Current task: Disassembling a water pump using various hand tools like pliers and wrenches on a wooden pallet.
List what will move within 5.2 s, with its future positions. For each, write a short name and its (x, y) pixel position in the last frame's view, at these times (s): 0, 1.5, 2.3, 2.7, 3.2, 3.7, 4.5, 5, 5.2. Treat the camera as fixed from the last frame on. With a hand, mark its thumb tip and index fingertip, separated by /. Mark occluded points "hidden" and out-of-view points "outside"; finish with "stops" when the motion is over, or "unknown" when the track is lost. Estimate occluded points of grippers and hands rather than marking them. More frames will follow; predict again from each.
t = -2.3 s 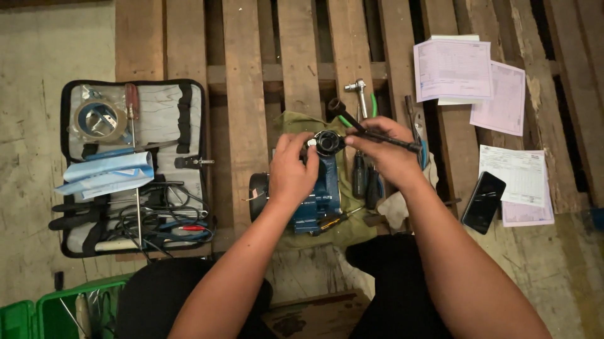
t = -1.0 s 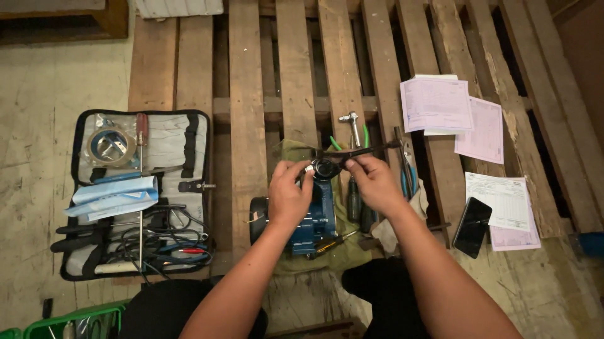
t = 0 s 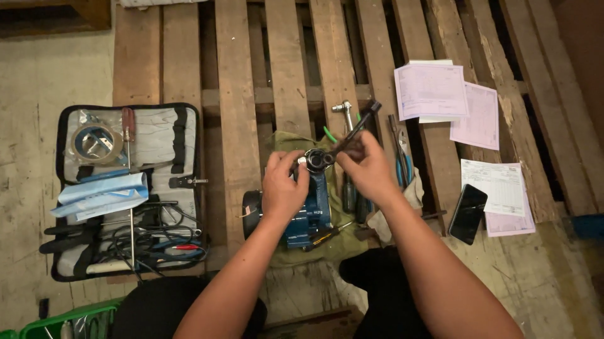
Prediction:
black Y-shaped socket wrench: (343, 143) (382, 135) (389, 205) (385, 207) (377, 204) stops
right hand: (334, 155)/(340, 142) (364, 134)/(364, 131) (380, 217)/(391, 217) (381, 221)/(393, 219) (382, 175)/(386, 173) (333, 162)/(331, 155) (333, 162)/(329, 154) (335, 162)/(330, 153) (339, 155)/(333, 146)

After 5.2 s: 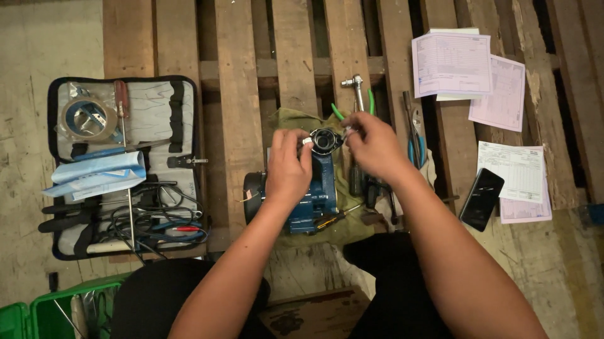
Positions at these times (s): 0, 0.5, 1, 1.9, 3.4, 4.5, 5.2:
right hand: (348, 136)/(342, 125) (364, 128)/(350, 121) (355, 137)/(346, 131) stops

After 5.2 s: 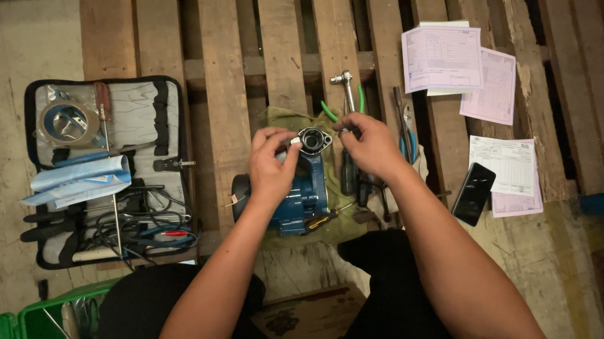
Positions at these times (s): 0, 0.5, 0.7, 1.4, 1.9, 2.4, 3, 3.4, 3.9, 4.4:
silver hex bolt: (343, 131) (338, 132) (339, 133) (339, 133) (339, 133) (338, 133) (339, 132) (338, 127) (322, 148) hidden
silver hex bolt: (295, 140) (295, 141) (295, 141) (295, 141) (294, 140) (294, 140) (293, 140) (292, 140) (313, 164) (253, 291)
left hand: (298, 145)/(295, 136) (295, 145)/(297, 134) (298, 146)/(291, 138) (297, 150)/(286, 127) (299, 144)/(291, 138) (297, 143)/(293, 134) (298, 143)/(290, 137) (291, 142)/(286, 132) (315, 165)/(314, 146) (261, 286)/(251, 249)
right hand: (344, 135)/(337, 128) (336, 140)/(334, 130) (335, 139)/(335, 129) (337, 136)/(336, 127) (335, 139)/(335, 130) (337, 140)/(337, 132) (337, 139)/(336, 130) (334, 133)/(335, 123) (314, 154)/(318, 138) (266, 304)/(248, 292)

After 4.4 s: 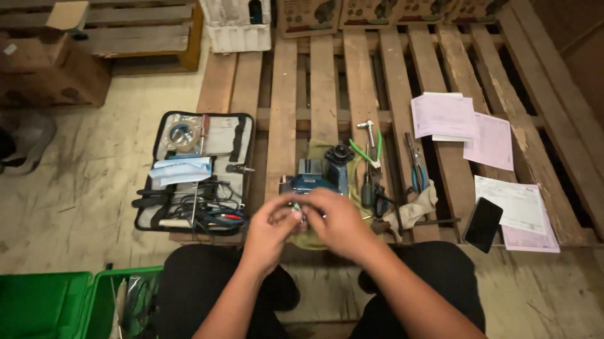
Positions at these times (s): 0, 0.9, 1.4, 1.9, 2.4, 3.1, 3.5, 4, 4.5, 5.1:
silver hex bolt: hidden hidden (260, 188) (278, 227) (281, 230) (280, 227) (280, 227) (280, 227) hidden hidden
silver hex bolt: (296, 207) hidden hidden hidden hidden (275, 225) (273, 226) (273, 226) hidden hidden
black oval pump flange: (340, 154) (340, 154) (340, 154) (340, 154) (340, 154) (344, 132) (383, 118) (414, 111) (396, 125) (365, 139)
round black check valve: hidden hidden hidden hidden hidden hidden (370, 125) (396, 115) (382, 127) (344, 140)
left hand: (300, 214)/(296, 195) (237, 177)/(237, 173) (261, 194)/(262, 190) (275, 231)/(271, 226) (279, 234)/(272, 220) (271, 231)/(264, 220) (301, 163)/(293, 162) (297, 140)/(297, 132) (335, 158)/(335, 143) (347, 135)/(348, 127)
right hand: (305, 211)/(294, 203) (353, 194)/(350, 186) (357, 188)/(355, 181) (356, 189)/(354, 183) (352, 179)/(354, 163) (335, 147)/(343, 124) (391, 115)/(382, 106) (422, 106)/(404, 98) (404, 114)/(395, 111) (375, 125)/(356, 125)

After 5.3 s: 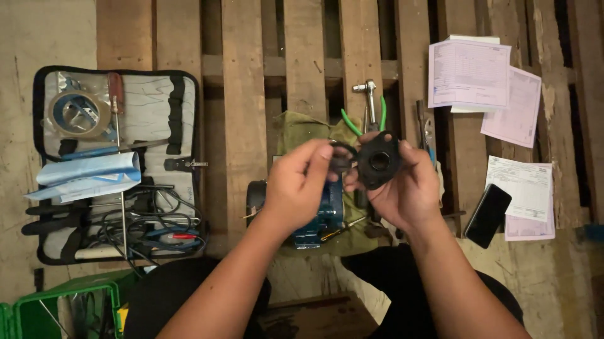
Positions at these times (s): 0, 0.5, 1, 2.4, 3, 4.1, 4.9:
black oval pump flange: (379, 161) (388, 160) (387, 161) (420, 148) (394, 161) (350, 187) (301, 164)
round black check valve: (340, 157) (323, 147) (321, 148) (288, 151) hidden hidden hidden
left hand: (324, 149)/(344, 150) (301, 137)/(324, 138) (301, 142)/(318, 135) (289, 128)/(293, 147) (329, 173)/(322, 162) (359, 193)/(353, 183) (303, 160)/(307, 162)
right hand: (403, 148)/(361, 139) (416, 139)/(368, 138) (416, 138)/(370, 138) (459, 125)/(409, 122) (410, 136)/(396, 138) (403, 166)/(402, 177) (415, 209)/(427, 208)

